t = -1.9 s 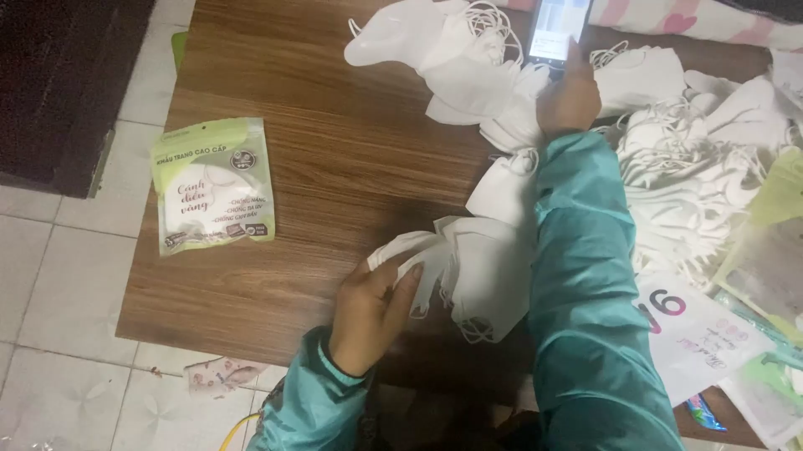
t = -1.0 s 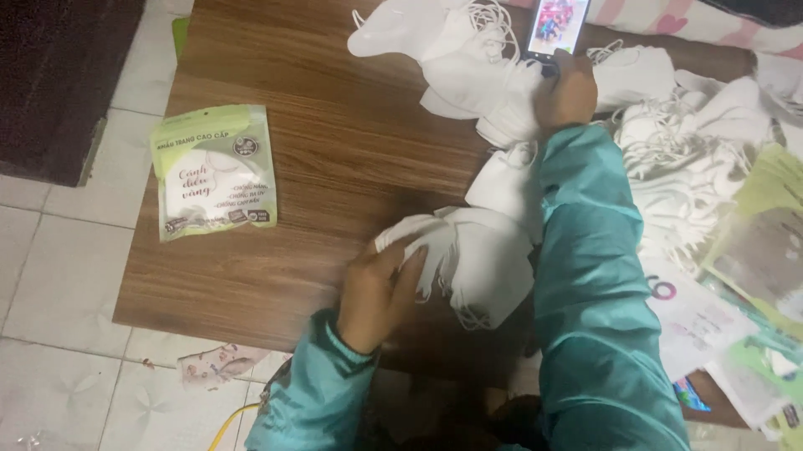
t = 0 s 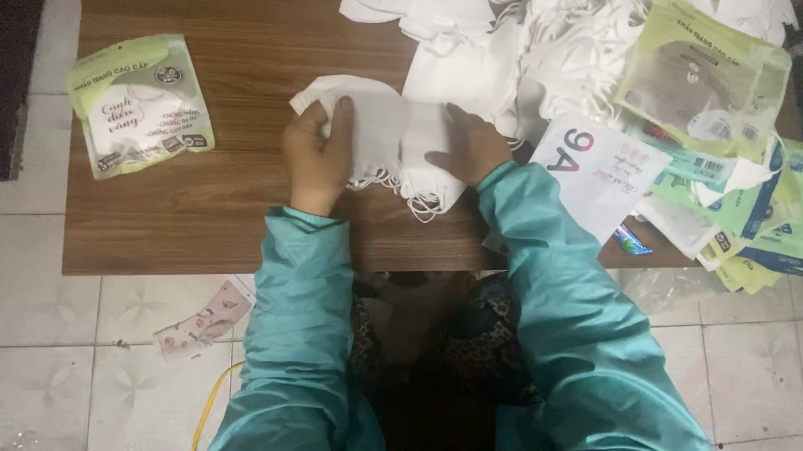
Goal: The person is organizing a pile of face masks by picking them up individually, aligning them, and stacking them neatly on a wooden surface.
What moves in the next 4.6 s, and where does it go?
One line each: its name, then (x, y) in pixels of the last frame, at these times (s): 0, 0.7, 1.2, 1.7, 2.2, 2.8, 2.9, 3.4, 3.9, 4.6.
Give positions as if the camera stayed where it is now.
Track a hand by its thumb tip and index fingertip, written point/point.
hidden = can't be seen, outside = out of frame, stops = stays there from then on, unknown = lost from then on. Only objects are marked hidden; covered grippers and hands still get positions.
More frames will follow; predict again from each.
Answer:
stack of white face masks: (354, 123) (357, 121) (360, 124) (359, 124) (362, 125) (389, 138) (393, 140) (399, 145) (379, 131) (362, 123)
white folded face mask: (434, 150) (434, 150) (434, 150) (437, 148) (451, 131) (423, 143) (422, 145) (418, 146) hidden hidden
white folded face mask: hidden hidden hidden hidden hidden hidden hidden hidden (451, 155) (446, 125)
left hand: (340, 97)/(354, 106) (345, 102)/(351, 106) (348, 105)/(357, 111) (350, 107)/(357, 112) (355, 111)/(359, 113) (380, 117)/(391, 120) (381, 115)/(397, 126) (393, 126)/(396, 119) (362, 125)/(345, 61) (351, 118)/(352, 96)
right hand: (430, 154)/(451, 105) (439, 154)/(450, 116) (439, 154)/(454, 116) (442, 143)/(449, 121) (469, 122)/(477, 88) (435, 138)/(437, 116) (432, 138)/(434, 121) (434, 135)/(436, 119) (450, 164)/(462, 124) (481, 104)/(482, 99)

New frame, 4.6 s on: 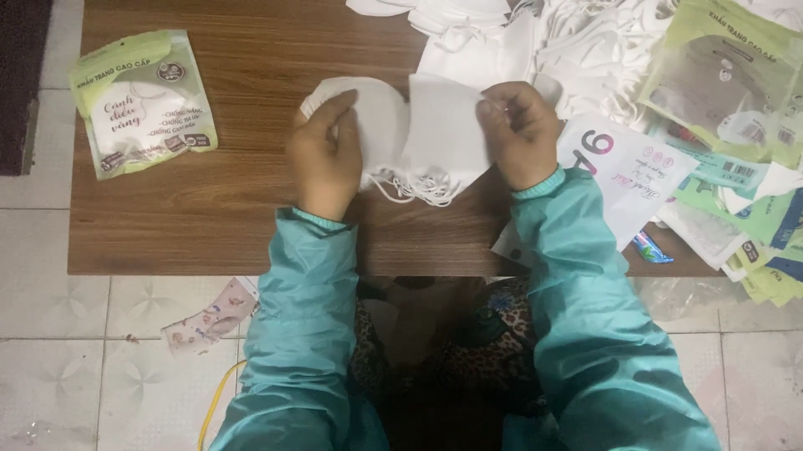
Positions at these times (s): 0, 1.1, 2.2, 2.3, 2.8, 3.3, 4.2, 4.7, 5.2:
stack of white face masks: (361, 125) (357, 124) (364, 128) (365, 127) (366, 128) (366, 129) (387, 144) (383, 135) (360, 111)
white folded face mask: (448, 128) (374, 121) hidden hidden hidden hidden hidden hidden hidden
white folded face mask: hidden (441, 142) (441, 142) (441, 142) (441, 142) (442, 133) (420, 151) (407, 134) hidden
left hand: (349, 120)/(351, 97) (335, 102)/(342, 97) (346, 105)/(348, 102) (346, 105)/(349, 102) (347, 105)/(351, 102) (347, 105)/(350, 101) (373, 115)/(390, 128) (362, 114)/(375, 122) (326, 99)/(340, 99)
right hand: (484, 107)/(485, 101) (445, 150)/(474, 95) (444, 134)/(454, 110) (445, 135)/(455, 109) (448, 140)/(468, 106) (451, 135)/(465, 115) (444, 135)/(441, 128) (452, 116)/(452, 113) (419, 165)/(436, 121)

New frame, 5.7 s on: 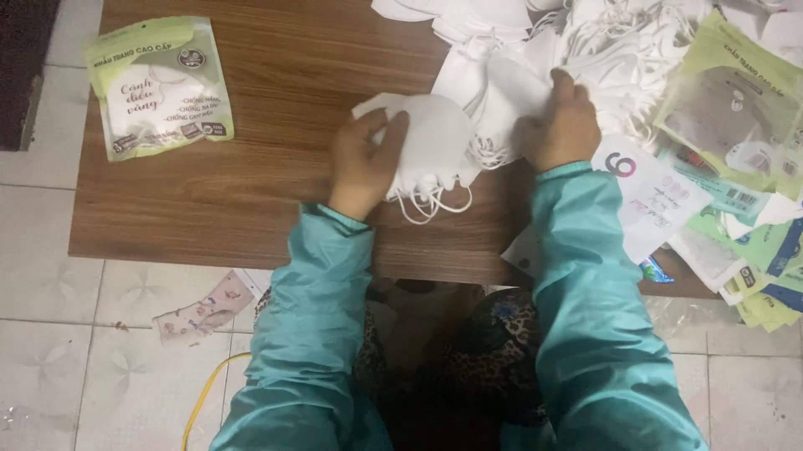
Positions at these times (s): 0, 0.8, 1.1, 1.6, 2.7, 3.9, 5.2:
stack of white face masks: (418, 142) (436, 162) (430, 156) (426, 161) (420, 141) (424, 156) (432, 160)
white folded face mask: (514, 98) (521, 92) (454, 149) (446, 156) hidden hidden hidden
white folded face mask: hidden hidden hidden (514, 99) (514, 99) (453, 157) (449, 155)
left hand: (400, 120)/(406, 118) (427, 144)/(419, 142) (408, 118)/(413, 125) (423, 123)/(430, 128) (392, 112)/(398, 114) (414, 121)/(423, 120) (431, 154)/(428, 87)
right hand: (536, 122)/(556, 71) (557, 99)/(563, 87) (486, 144)/(488, 134) (461, 149)/(463, 141) (497, 123)/(545, 65) (468, 141)/(471, 131) (456, 149)/(462, 130)

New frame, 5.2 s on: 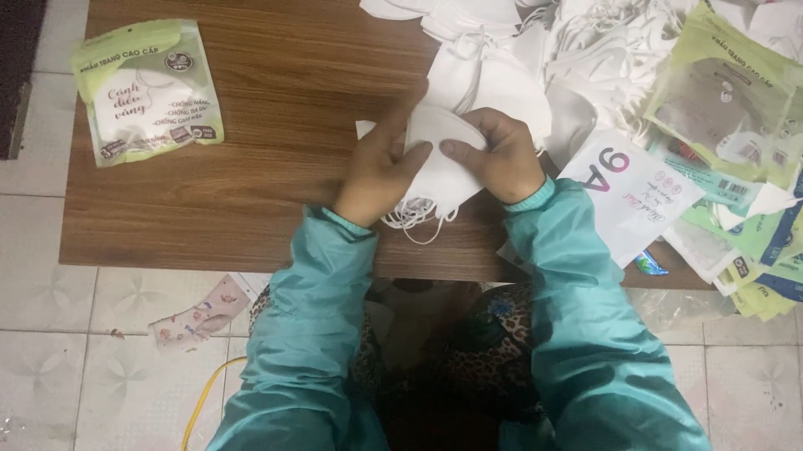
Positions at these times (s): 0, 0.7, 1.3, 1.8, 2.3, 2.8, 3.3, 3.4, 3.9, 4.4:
stack of white face masks: (424, 160) (411, 147) (407, 146) (413, 152) (419, 146) (420, 148) (422, 148) (422, 148) (409, 141) (411, 150)
white folded face mask: (512, 90) (512, 90) (493, 100) (443, 157) (427, 144) hidden hidden hidden hidden hidden
white folded face mask: hidden hidden hidden hidden (501, 95) (501, 95) (501, 95) (504, 96) (505, 106) (451, 154)
left hand: (423, 154)/(419, 87) (397, 138)/(405, 121) (397, 130)/(400, 117) (423, 128)/(418, 122) (398, 121)/(404, 122) (404, 130)/(404, 121) (406, 131)/(405, 120) (401, 123)/(408, 128) (382, 115)/(393, 118) (402, 120)/(412, 127)
right hand: (448, 149)/(454, 130) (494, 118)/(537, 63) (525, 96)/(528, 83) (459, 143)/(458, 134) (492, 115)/(502, 94) (495, 124)/(524, 75) (497, 126)/(521, 86) (499, 125)/(516, 100) (499, 103)/(529, 73) (457, 167)/(465, 129)

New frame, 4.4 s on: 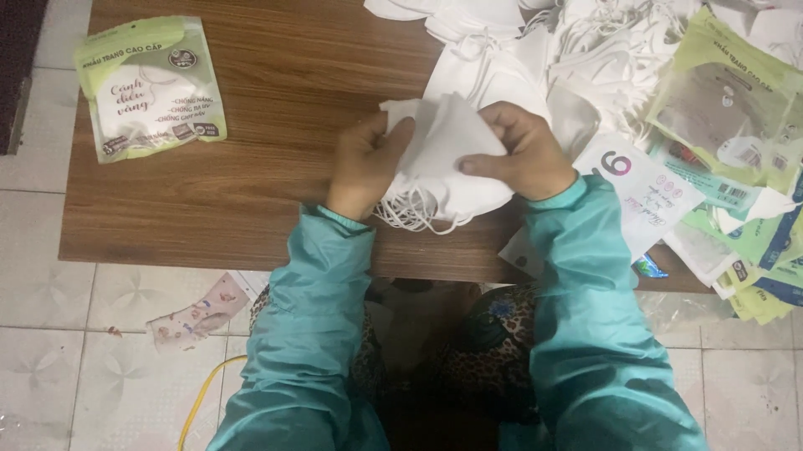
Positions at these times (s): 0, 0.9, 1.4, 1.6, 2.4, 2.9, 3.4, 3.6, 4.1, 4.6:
stack of white face masks: (414, 150) (423, 157) (423, 146) (416, 140) (403, 138) (411, 141) (364, 107) (367, 106) (372, 108) (378, 109)
white folded face mask: (454, 155) (438, 151) (435, 141) (428, 136) (458, 135) (421, 141) hidden hidden hidden hidden
left hand: (406, 120)/(415, 128) (406, 119)/(424, 142) (392, 109)/(415, 134) (377, 106)/(403, 126) (377, 108)/(396, 129) (394, 108)/(406, 124) (317, 87)/(332, 79) (320, 87)/(333, 78) (328, 87)/(341, 82) (335, 87)/(345, 78)
right hand: (460, 169)/(468, 131) (425, 169)/(446, 124) (445, 143)/(460, 110) (451, 142)/(465, 109) (472, 135)/(483, 104) (451, 135)/(453, 118) (428, 178)/(434, 126) (431, 186)/(437, 130) (453, 157)/(458, 125) (488, 141)/(499, 124)

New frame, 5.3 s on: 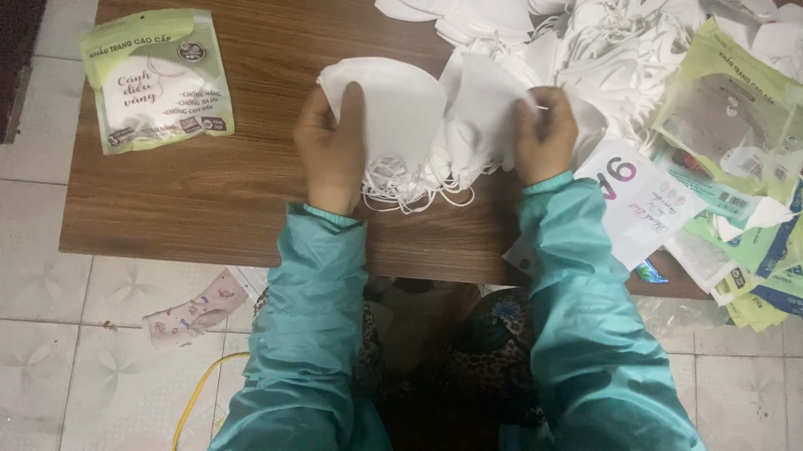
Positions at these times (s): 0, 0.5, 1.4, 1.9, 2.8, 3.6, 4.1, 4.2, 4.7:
stack of white face masks: (386, 113) (401, 136) (391, 130) (389, 129) (384, 127) (408, 140) (396, 132) stops
white folded face mask: (487, 110) (438, 139) (407, 130) hidden hidden hidden hidden hidden hidden
white folded face mask: hidden hidden (511, 92) (509, 99) (466, 101) (423, 142) hidden hidden hidden
white folded face mask: hidden hidden hidden hidden hidden hidden (463, 136) (463, 136) (476, 122)
left hand: (354, 93)/(353, 77) (379, 103)/(391, 93) (367, 96)/(374, 90) (366, 96)/(374, 90) (366, 99)/(365, 90) (385, 101)/(397, 106) (369, 96)/(380, 92) stops
right hand: (522, 106)/(529, 96) (478, 123)/(481, 114) (481, 145)/(504, 103) (484, 143)/(498, 116) (510, 106)/(509, 98) (452, 130)/(450, 127) (475, 147)/(494, 108) (476, 148)/(491, 113) (499, 118)/(507, 109)

